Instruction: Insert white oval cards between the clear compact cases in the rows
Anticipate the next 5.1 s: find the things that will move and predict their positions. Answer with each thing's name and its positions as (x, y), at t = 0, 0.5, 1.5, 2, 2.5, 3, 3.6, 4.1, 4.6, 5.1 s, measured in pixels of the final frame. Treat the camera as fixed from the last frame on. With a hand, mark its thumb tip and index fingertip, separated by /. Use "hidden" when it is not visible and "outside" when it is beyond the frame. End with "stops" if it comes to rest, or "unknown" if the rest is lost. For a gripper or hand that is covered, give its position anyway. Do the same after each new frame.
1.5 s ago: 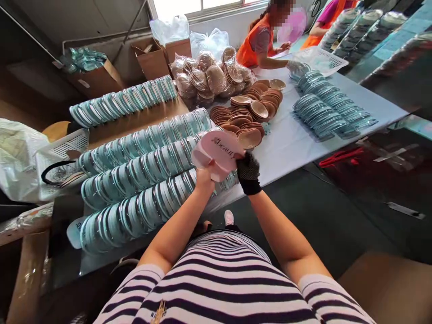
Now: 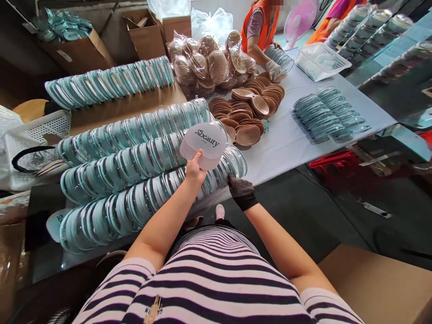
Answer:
stack of white oval cards: (203, 145) (205, 145) (189, 149) (190, 150) (188, 150) (173, 167) (175, 157) (175, 156) (177, 156) (155, 175)
white oval card: hidden hidden hidden hidden hidden (222, 164) (204, 188) hidden hidden hidden
left hand: (200, 150)/(196, 143) (204, 151)/(197, 143) (188, 153)/(182, 147) (188, 154)/(183, 148) (189, 156)/(184, 150) (171, 170)/(168, 166) (174, 161)/(172, 155) (173, 161)/(170, 155) (176, 162)/(173, 155) (160, 177)/(159, 171)
right hand: (229, 179)/(228, 180) (230, 152)/(232, 143) (223, 190)/(227, 186) (217, 184)/(217, 185) (221, 155)/(223, 145) (219, 187)/(225, 179) (207, 192)/(213, 189) (203, 192)/(204, 194) (201, 185)/(203, 188) (181, 183)/(191, 174)

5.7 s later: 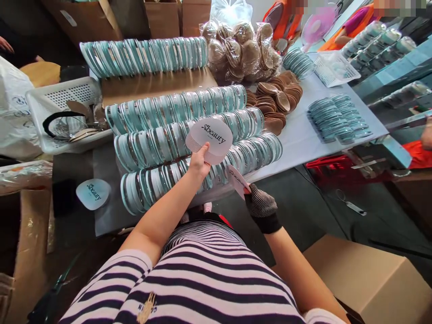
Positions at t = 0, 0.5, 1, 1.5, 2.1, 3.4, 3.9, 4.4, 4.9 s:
stack of white oval cards: (209, 140) (209, 139) (211, 138) (198, 141) (193, 141) (182, 151) (175, 147) stops
white oval card: hidden hidden hidden (248, 146) (218, 172) hidden hidden hidden hidden
white oval card: hidden hidden hidden hidden hidden (200, 144) (212, 195) (203, 175) hidden
left hand: (208, 143)/(203, 136) (208, 144)/(201, 135) (212, 144)/(206, 137) (199, 146)/(194, 140) (193, 145)/(189, 139) (193, 153)/(189, 149) (175, 149)/(171, 143) stops
right hand: (243, 187)/(243, 184) (232, 176)/(232, 179) unknown

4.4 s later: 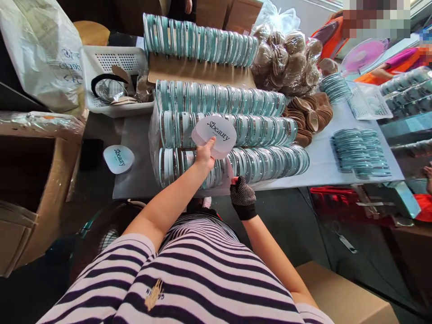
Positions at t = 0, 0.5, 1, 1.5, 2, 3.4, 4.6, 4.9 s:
stack of white oval cards: (214, 136) (214, 136) (217, 142) (216, 146) (208, 149) (197, 137) (180, 133) (180, 134)
white oval card: hidden hidden hidden (237, 149) (240, 156) hidden hidden hidden
white oval card: hidden hidden hidden hidden hidden hidden (203, 199) (197, 175)
left hand: (215, 138)/(211, 132) (215, 139)/(211, 133) (219, 146)/(215, 141) (229, 153)/(223, 145) (216, 152)/(211, 144) (198, 139)/(193, 132) (181, 134)/(175, 128) (180, 134)/(176, 128)
right hand: (234, 181)/(233, 181) (225, 178)/(219, 181) (233, 153)/(240, 138) (247, 163)/(263, 149) (251, 165)/(253, 169) (210, 182)/(210, 182) (207, 204)/(210, 193) (197, 181)/(202, 177)

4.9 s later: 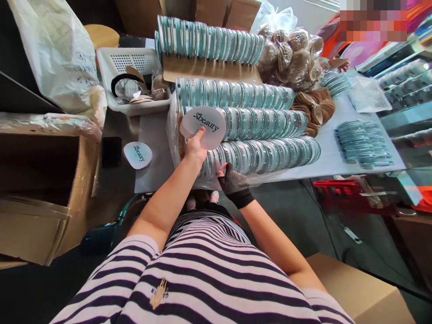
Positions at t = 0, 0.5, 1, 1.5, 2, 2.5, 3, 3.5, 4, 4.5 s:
stack of white oval cards: (203, 127) (201, 127) (209, 131) (179, 122) (180, 124) (177, 125) (175, 126) (181, 137) (161, 163) (160, 171)
white oval card: hidden hidden hidden (228, 164) (200, 161) hidden hidden hidden hidden hidden
left hand: (204, 127)/(198, 122) (201, 127)/(196, 122) (213, 133)/(208, 130) (181, 124)/(178, 120) (179, 124)/(173, 120) (176, 125)/(172, 122) (174, 126)/(171, 123) (178, 139)/(180, 135) (163, 161)/(158, 159) (162, 169)/(146, 165)
right hand: (220, 171)/(222, 168) (216, 174)/(213, 175) (232, 143)/(239, 125) (235, 170)/(240, 160) (200, 168)/(204, 162) (198, 168)/(201, 170) (198, 171)/(198, 171) (196, 163)/(196, 169) (194, 172)/(201, 179) (212, 176)/(217, 182)

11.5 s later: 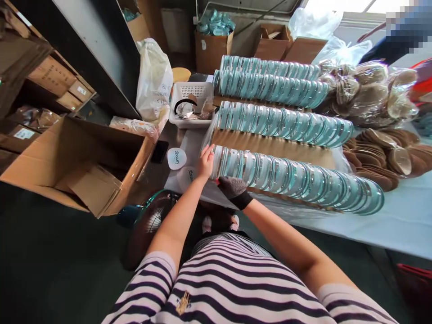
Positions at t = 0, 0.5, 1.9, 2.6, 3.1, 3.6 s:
left hand: (215, 151)/(216, 145) (227, 160)/(226, 153) (242, 170)/(245, 160) (253, 171)/(256, 158) (256, 176)/(259, 163) (255, 176)/(258, 163)
right hand: (220, 176)/(221, 177) (231, 152)/(230, 152) (246, 152)/(243, 152) (268, 165)/(268, 162) (265, 156)/(257, 153) (262, 156)/(256, 154)

